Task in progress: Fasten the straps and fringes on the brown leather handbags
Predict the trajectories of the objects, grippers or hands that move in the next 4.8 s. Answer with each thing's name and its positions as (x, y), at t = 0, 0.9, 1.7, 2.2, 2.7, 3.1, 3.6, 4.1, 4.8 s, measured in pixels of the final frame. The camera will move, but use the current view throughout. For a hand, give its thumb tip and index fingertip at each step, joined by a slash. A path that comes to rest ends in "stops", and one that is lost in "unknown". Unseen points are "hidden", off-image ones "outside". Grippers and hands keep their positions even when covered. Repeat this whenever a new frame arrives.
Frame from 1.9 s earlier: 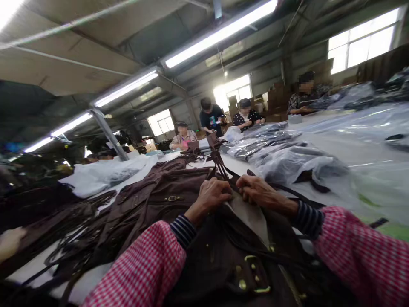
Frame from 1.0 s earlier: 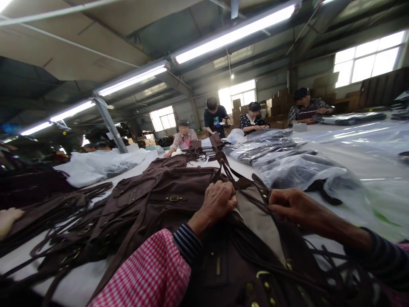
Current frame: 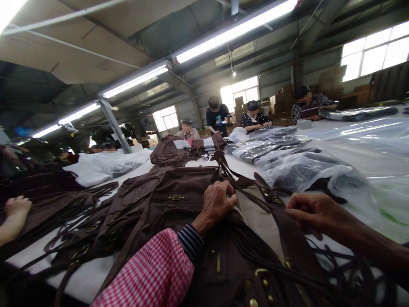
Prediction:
brown leather handbag: (224, 237) (224, 238) (217, 225) (218, 227) (221, 230) (222, 232) (223, 235) stops
folded brown strap with white band: (321, 186) (321, 186) (321, 186) (323, 184) (324, 184) (325, 183) (264, 223) (261, 221) (266, 221)
right hand: (283, 212)/(292, 219) (289, 215)/(295, 221) (265, 190)/(264, 192) (344, 194)/(335, 196) (342, 195)/(337, 200) (334, 192)/(340, 197) (296, 256)/(291, 259) (283, 211)/(275, 199) (261, 212)/(264, 218)

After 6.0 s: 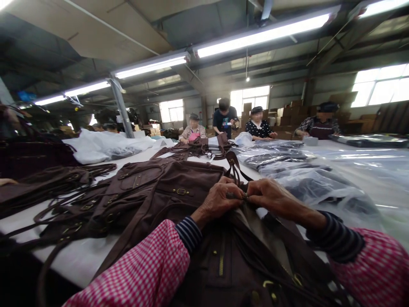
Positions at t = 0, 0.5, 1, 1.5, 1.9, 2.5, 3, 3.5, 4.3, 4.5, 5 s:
folded brown strap with white band: (270, 223) (272, 228) (271, 229) (267, 231) (265, 230) (264, 230) (265, 228) (266, 229) (269, 229) (275, 228) (275, 231)
left hand: (243, 203)/(243, 203) (243, 200)/(242, 200) (241, 196)/(242, 198) (242, 196)/(239, 198) (241, 195)/(238, 197) (242, 198)/(241, 199) (242, 200)/(242, 198) (237, 201)/(246, 201) (238, 183)/(238, 187) (236, 177)/(234, 182) (247, 191)/(244, 194)
right hand: (251, 199)/(252, 202) (255, 199)/(255, 202) (262, 204)/(256, 208) (259, 205)/(253, 210) (258, 205)/(253, 210) (256, 204)/(251, 207) (248, 200)/(247, 205) (249, 200)/(250, 208) (255, 211)/(251, 211) (258, 211)/(252, 211) (259, 203)/(252, 201)

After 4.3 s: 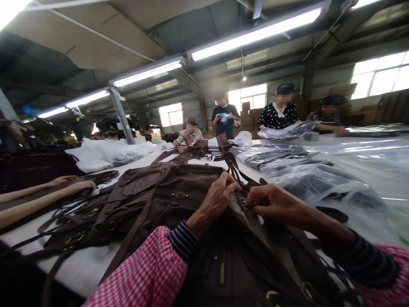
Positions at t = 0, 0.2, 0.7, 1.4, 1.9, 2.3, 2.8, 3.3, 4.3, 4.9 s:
brown leather handbag: (226, 238) (226, 239) (225, 242) (224, 241) (225, 240) (225, 237) (223, 226) (221, 214) (222, 230) (222, 215)
folded brown strap with white band: (270, 230) (276, 229) (274, 231) (277, 228) (276, 227) (276, 227) (274, 224) (269, 223) (266, 226) (263, 221)
left hand: (237, 184)/(238, 188) (235, 178)/(233, 183) (246, 192)/(243, 195) (243, 195)/(247, 191) (244, 192)/(243, 182) (246, 195)/(245, 186) (245, 192)/(242, 187) (242, 191)/(238, 189) (243, 191)/(241, 196) (243, 192)/(242, 196)
right hand: (256, 211)/(252, 212) (258, 212)/(252, 212) (259, 203)/(252, 202) (258, 183)/(256, 182) (249, 188)/(252, 196) (247, 191)/(249, 195) (244, 190)/(246, 195) (242, 190)/(242, 194) (244, 190)/(247, 198) (245, 190)/(244, 195)

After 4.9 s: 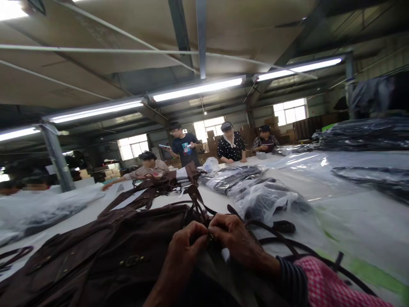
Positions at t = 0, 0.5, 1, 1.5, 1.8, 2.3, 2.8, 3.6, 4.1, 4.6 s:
brown leather handbag: (189, 275) (187, 273) (186, 267) (197, 306) outside outside outside (201, 266) (203, 266) (203, 272)
folded brown strap with white band: (233, 265) (230, 264) (227, 265) (245, 265) (245, 267) hidden hidden hidden hidden hidden
left hand: (209, 235)/(209, 239) (207, 231)/(207, 238) (207, 234)/(206, 242) (216, 240)/(214, 238) (211, 278)/(223, 280) (206, 232)/(213, 243) (226, 231)/(226, 216) unknown
right hand: (211, 231)/(211, 238) (211, 230)/(212, 239) (210, 234)/(213, 242) (218, 216)/(222, 223) (232, 251)/(239, 251) (217, 247)/(214, 235) (229, 241)/(233, 245) (217, 204)/(218, 193) (214, 198)/(219, 198) (217, 196)/(220, 193)

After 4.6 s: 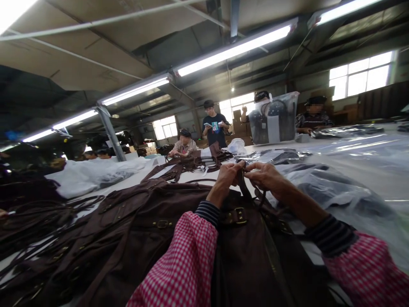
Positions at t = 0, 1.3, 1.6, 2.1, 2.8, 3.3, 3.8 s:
brown leather handbag: (224, 247) (218, 262) (222, 263) (231, 278) outside outside outside
left hand: (245, 162)/(242, 173) (223, 166)/(225, 176) (222, 168)/(224, 178) (263, 195)/(260, 191) (268, 235)/(272, 225) outside/(294, 244) unknown
right hand: (244, 176)/(247, 174) (272, 219)/(276, 227) (285, 261)/(306, 277) (285, 261)/(291, 279) (353, 297)/(332, 282) outside (313, 298)/(322, 304)

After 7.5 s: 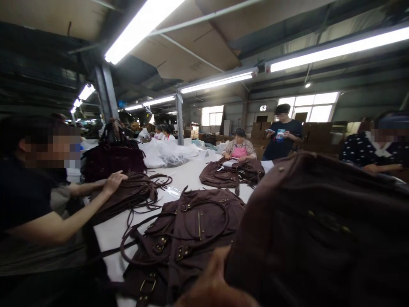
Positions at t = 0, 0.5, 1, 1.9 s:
brown leather handbag: (313, 235) (223, 165) stops
brown leather handbag: (185, 239) (185, 239) (211, 229) (223, 261)
left hand: (267, 302)/(264, 251) (191, 159)/(187, 154) (187, 214)/(179, 206) (189, 236)/(186, 226)

